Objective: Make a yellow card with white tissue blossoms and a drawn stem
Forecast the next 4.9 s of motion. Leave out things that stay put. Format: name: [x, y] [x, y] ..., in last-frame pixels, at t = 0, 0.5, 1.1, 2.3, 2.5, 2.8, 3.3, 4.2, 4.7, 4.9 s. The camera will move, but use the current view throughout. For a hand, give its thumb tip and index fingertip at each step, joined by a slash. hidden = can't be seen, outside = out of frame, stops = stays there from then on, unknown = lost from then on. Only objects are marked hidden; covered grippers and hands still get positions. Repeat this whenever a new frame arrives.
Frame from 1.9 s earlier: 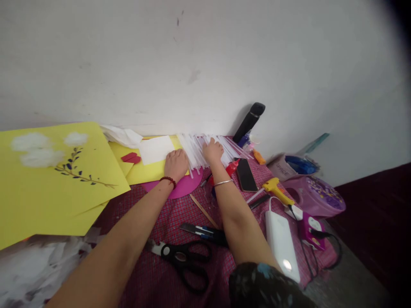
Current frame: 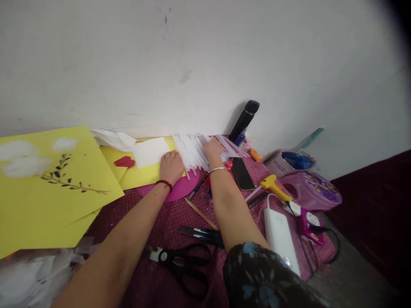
blue and black utility knives: [202, 234] [202, 234] [202, 234] [202, 246] [207, 240] [207, 234] [191, 231] stops
wooden stick tool: [200, 213] [200, 213] [200, 213] [200, 213] [200, 213] [200, 213] [197, 213] [210, 213] [200, 215] [200, 208]
left hand: [181, 160]/[181, 158] [182, 160]/[184, 157] [176, 161]/[180, 158] [118, 285]/[131, 277] outside/[142, 301] [148, 299]/[154, 292] [153, 278]/[158, 277] [152, 273]/[157, 271] [153, 272]/[161, 266] [153, 273]/[160, 271]

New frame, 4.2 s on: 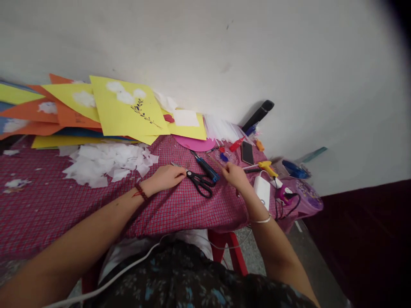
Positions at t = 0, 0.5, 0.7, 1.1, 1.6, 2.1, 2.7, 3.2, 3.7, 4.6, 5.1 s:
black scissors: [196, 180] [196, 180] [196, 180] [196, 180] [196, 180] [199, 181] [207, 183] [243, 183] hidden hidden [259, 161]
blue and black utility knives: [207, 168] [207, 168] [207, 168] [205, 167] [204, 161] [264, 153] [257, 156] [253, 159] stops
wooden stick tool: [220, 164] [218, 155] [217, 153] [212, 156] hidden hidden [247, 157] [253, 177] hidden hidden hidden
black smartphone: [247, 153] [247, 153] [247, 153] [247, 153] [247, 153] [247, 153] [247, 153] [247, 153] [247, 153] [247, 155] [260, 143]
left hand: [184, 175]/[184, 179] [184, 175]/[186, 178] [184, 175]/[186, 179] [183, 170]/[185, 173] [186, 174]/[192, 168] [193, 174]/[195, 178] [204, 175]/[203, 180] [235, 174]/[241, 171] [193, 166]/[196, 163] [188, 167]/[190, 168] [188, 168]/[189, 169]
right hand: [225, 168]/[225, 171] [227, 150]/[228, 152] [219, 149]/[219, 150] [209, 161]/[209, 157] [206, 167]/[207, 165] [260, 153]/[261, 154] [249, 154]/[246, 154] [248, 186]/[243, 185] unknown

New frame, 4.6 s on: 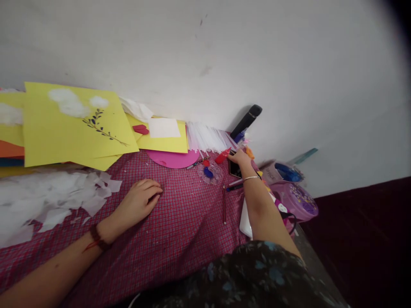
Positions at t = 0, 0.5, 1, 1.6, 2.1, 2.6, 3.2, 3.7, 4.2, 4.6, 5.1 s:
wooden stick tool: hidden hidden hidden hidden hidden [211, 204] [209, 203] [209, 205] [213, 194] [198, 205] hidden
black smartphone: [234, 166] [248, 154] [218, 202] [183, 211] [182, 221] [182, 221] [182, 221] [182, 221] [182, 221] [177, 220] [198, 215]
yellow card with three tissue blossoms: [76, 122] [76, 122] [76, 122] [76, 122] [76, 122] [76, 122] [76, 122] [84, 131] [87, 86] [164, 170] [147, 170]
left hand: [159, 194]/[163, 193] [160, 194]/[162, 194] [158, 195]/[161, 194] [149, 225]/[157, 207] [60, 233]/[74, 221] outside outside [34, 160]/[36, 165] [2, 107]/[21, 122] [119, 195]/[133, 189] [128, 199]/[136, 197]
right hand: [227, 155]/[237, 153] [248, 142]/[253, 141] [209, 186]/[214, 166] [171, 201]/[181, 185] unknown

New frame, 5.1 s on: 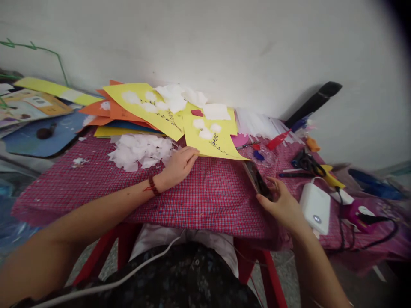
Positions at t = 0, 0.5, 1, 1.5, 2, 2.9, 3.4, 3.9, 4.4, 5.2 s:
wooden stick tool: hidden hidden hidden [252, 174] [255, 188] stops
black smartphone: [258, 181] [249, 145] [235, 129] stops
yellow card with three tissue blossoms: [210, 139] [211, 153] [210, 154] [210, 154] [209, 155] [210, 153] [210, 153] [210, 153] [210, 153] [205, 157]
red pencil: [287, 191] [287, 191] [287, 191] [287, 191] [287, 191] [287, 191] [287, 191] [287, 191] [275, 189] [184, 152]
left hand: [198, 156]/[201, 157] [199, 184]/[199, 188] [197, 185]/[199, 189] [192, 178]/[191, 185] [192, 178]/[191, 186] [192, 178]/[191, 186] [191, 178]/[192, 185] [191, 178]/[191, 185] [192, 181]/[192, 186] [209, 206]/[204, 201]
right hand: [258, 195]/[266, 179] [249, 157]/[258, 147] [240, 127]/[249, 123] [254, 175]/[251, 163] [299, 176]/[295, 175] [295, 176]/[289, 174] [295, 177]/[289, 174] [295, 178]/[289, 175] [276, 183]/[276, 175] [219, 157]/[218, 164]

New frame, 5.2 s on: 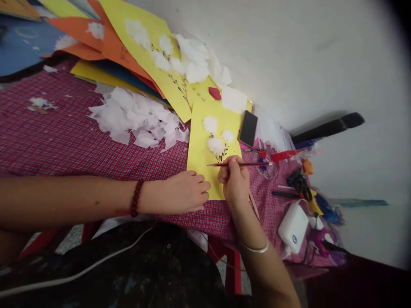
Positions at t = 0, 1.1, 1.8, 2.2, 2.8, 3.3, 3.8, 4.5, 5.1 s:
red pencil: [239, 164] [236, 173] [237, 172] [238, 175] stops
left hand: [203, 206]/[198, 199] [203, 217]/[212, 208] stops
right hand: [232, 157]/[226, 164] [217, 167]/[216, 169] [218, 168]/[217, 169] [220, 168]/[219, 169] stops

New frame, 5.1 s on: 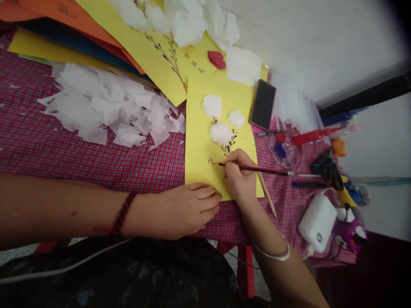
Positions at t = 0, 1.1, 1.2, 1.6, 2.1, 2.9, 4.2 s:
red pencil: [252, 169] [275, 179] [260, 183] [254, 179] stops
right hand: [228, 164]/[226, 167] [249, 163]/[242, 166] [236, 171]/[233, 170] [229, 173]/[226, 175] stops

